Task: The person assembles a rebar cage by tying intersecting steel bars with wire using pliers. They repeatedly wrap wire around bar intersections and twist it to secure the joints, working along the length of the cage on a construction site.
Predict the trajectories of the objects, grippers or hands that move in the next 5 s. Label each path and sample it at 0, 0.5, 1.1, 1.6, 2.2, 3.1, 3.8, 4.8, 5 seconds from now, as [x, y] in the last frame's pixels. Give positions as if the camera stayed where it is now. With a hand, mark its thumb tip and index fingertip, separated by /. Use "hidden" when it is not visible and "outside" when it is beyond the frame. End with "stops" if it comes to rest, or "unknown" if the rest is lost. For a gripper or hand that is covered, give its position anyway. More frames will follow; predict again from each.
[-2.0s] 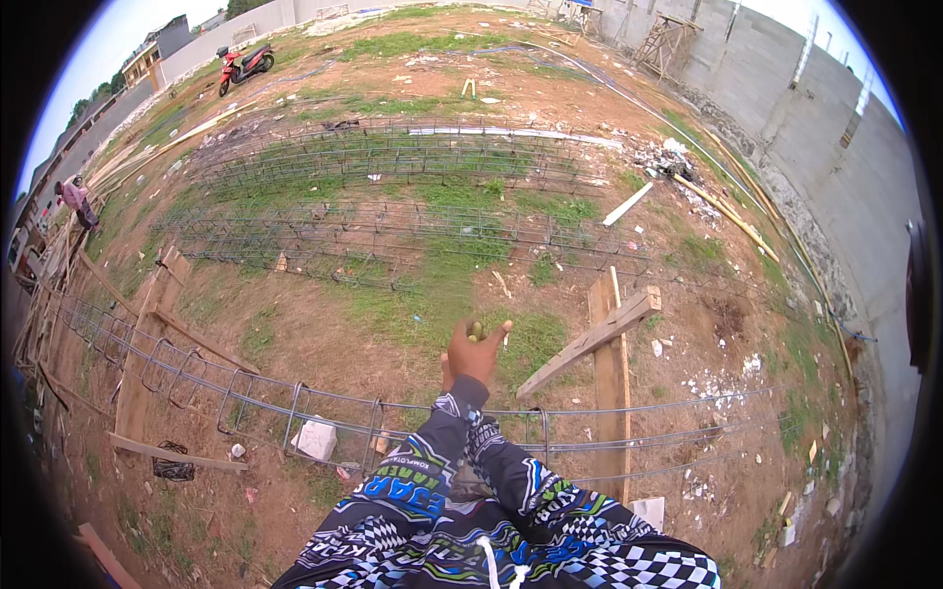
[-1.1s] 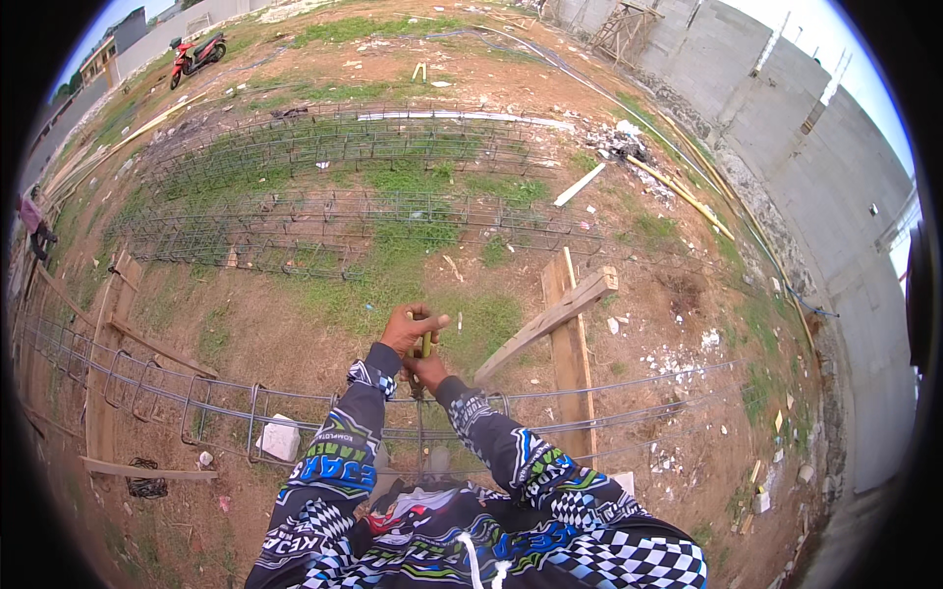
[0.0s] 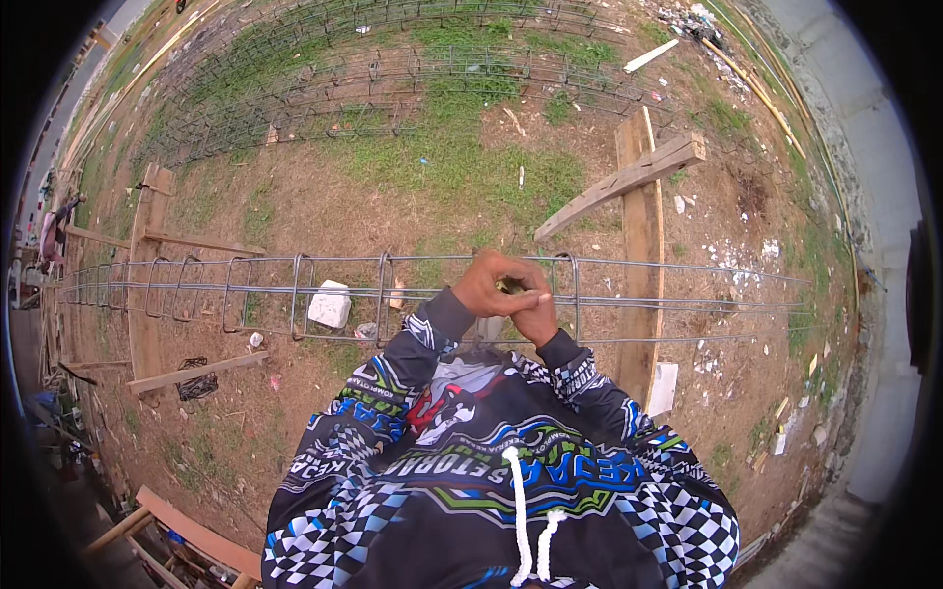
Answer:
pliers with yellow-green handles: [510, 284] [479, 297] [458, 339] [507, 270] [533, 281] [521, 309] stops
thin tie wire: hidden hidden hidden hidden hidden hidden [327, 289] [367, 280] [375, 276]
left hand: [541, 298]/[530, 296] [505, 351]/[507, 330] [419, 160]/[435, 175] [303, 239]/[330, 246] [249, 346]/[272, 346] [337, 320]/[345, 296] [323, 268]/[337, 270] [366, 270]/[367, 276] [381, 271]/[377, 276]
right hand: [501, 288]/[501, 275] [488, 285]/[474, 284] [456, 335]/[456, 312] [515, 281]/[526, 273] [520, 286]/[546, 275] [360, 302]/[352, 302] [337, 302]/[343, 301] [362, 284]/[374, 292] [371, 270]/[378, 276]

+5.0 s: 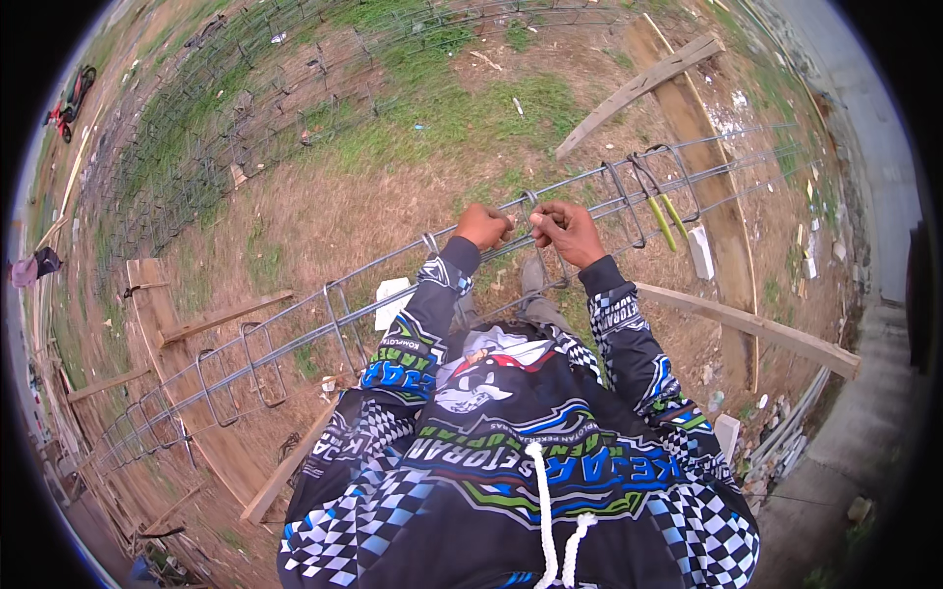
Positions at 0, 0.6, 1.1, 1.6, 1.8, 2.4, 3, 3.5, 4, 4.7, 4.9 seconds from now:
thin tie wire: [520, 225] [520, 210] [523, 215] [519, 209] [519, 206] [523, 203] [528, 197] [523, 203] [524, 211] [530, 205] [529, 197]
left hand: [514, 220]/[507, 229] [515, 198]/[508, 209] [530, 190]/[507, 213] [528, 182]/[509, 212] [528, 182]/[508, 211] [527, 187]/[509, 213] [513, 196]/[505, 212] [521, 202]/[507, 217] [520, 203]/[510, 213] [525, 200]/[517, 210] [525, 195]/[514, 205]
right hand: [533, 215]/[534, 221] [528, 218]/[532, 216] [530, 235]/[532, 230] [528, 238]/[526, 231] [525, 234]/[524, 227] [526, 215]/[528, 208] [529, 181]/[537, 182] [524, 203]/[532, 206] [538, 223]/[530, 210] [537, 209]/[541, 210] [533, 190]/[541, 197]

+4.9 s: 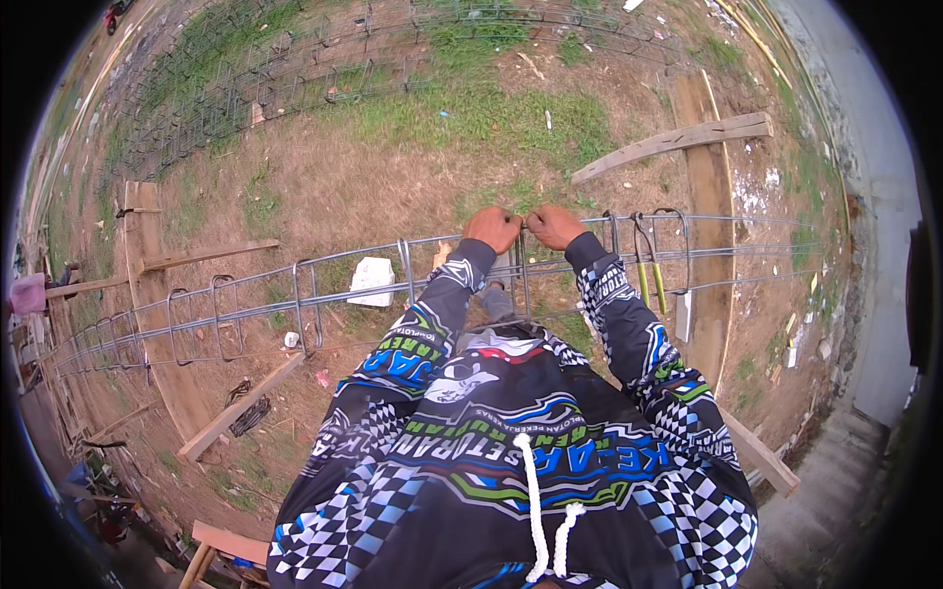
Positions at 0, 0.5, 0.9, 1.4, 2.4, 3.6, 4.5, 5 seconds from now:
pliers with yellow-green handles: [648, 265] [648, 265] [648, 265] hidden hidden [644, 253] [548, 184] [545, 172]
left hand: [519, 221]/[507, 226] [522, 226]/[509, 228] [516, 223]/[509, 228] [525, 236]/[515, 226] [527, 236]/[512, 227] [535, 237]/[508, 232] [533, 232]/[505, 236] [551, 207]/[523, 175]
right hand: [528, 219]/[536, 226] [534, 209]/[520, 193] [529, 220]/[529, 210] [525, 211]/[536, 211] [541, 224]/[523, 203] [642, 272]/[659, 260] [597, 195]/[566, 189] [553, 170]/[553, 164]

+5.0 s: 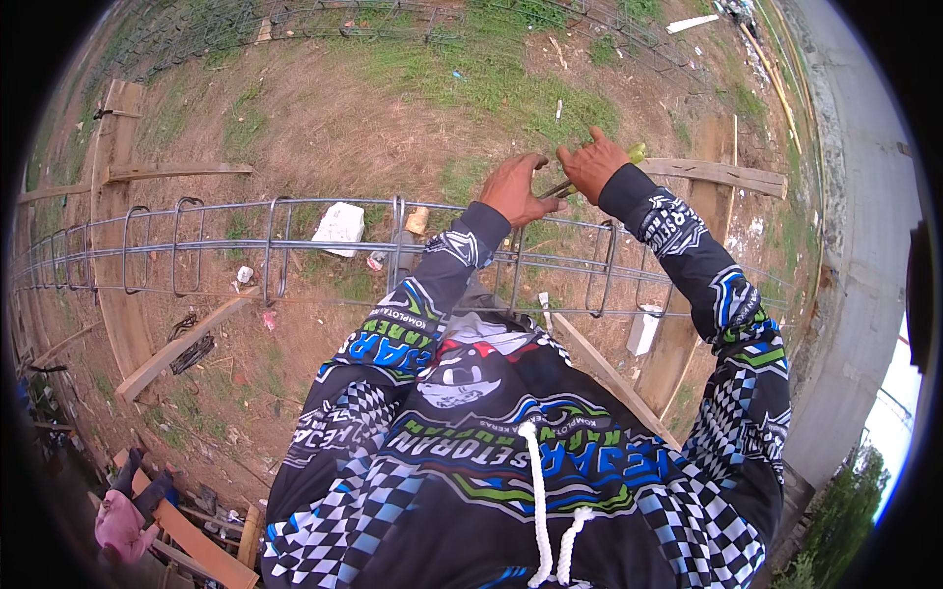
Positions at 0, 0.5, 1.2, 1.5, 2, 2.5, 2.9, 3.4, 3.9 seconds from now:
pliers with yellow-green handles: [582, 177] [564, 163] [569, 219] [569, 211] [531, 166] [531, 163] [602, 221] [564, 156] [567, 145]
left hand: [562, 206]/[540, 165] [592, 191]/[570, 190] [572, 237]/[567, 214] [579, 226]/[570, 197] [556, 177]/[549, 170] [551, 174]/[542, 149] [591, 242]/[585, 223] [583, 181]/[577, 170] [594, 171]/[585, 160]
right hand: [575, 170]/[576, 164] [608, 132]/[612, 68] [623, 190]/[599, 201] [628, 179]/[609, 190] [529, 119]/[521, 135] [511, 115]/[519, 142] [658, 204]/[636, 213] [593, 102]/[581, 122] [588, 95]/[587, 102]

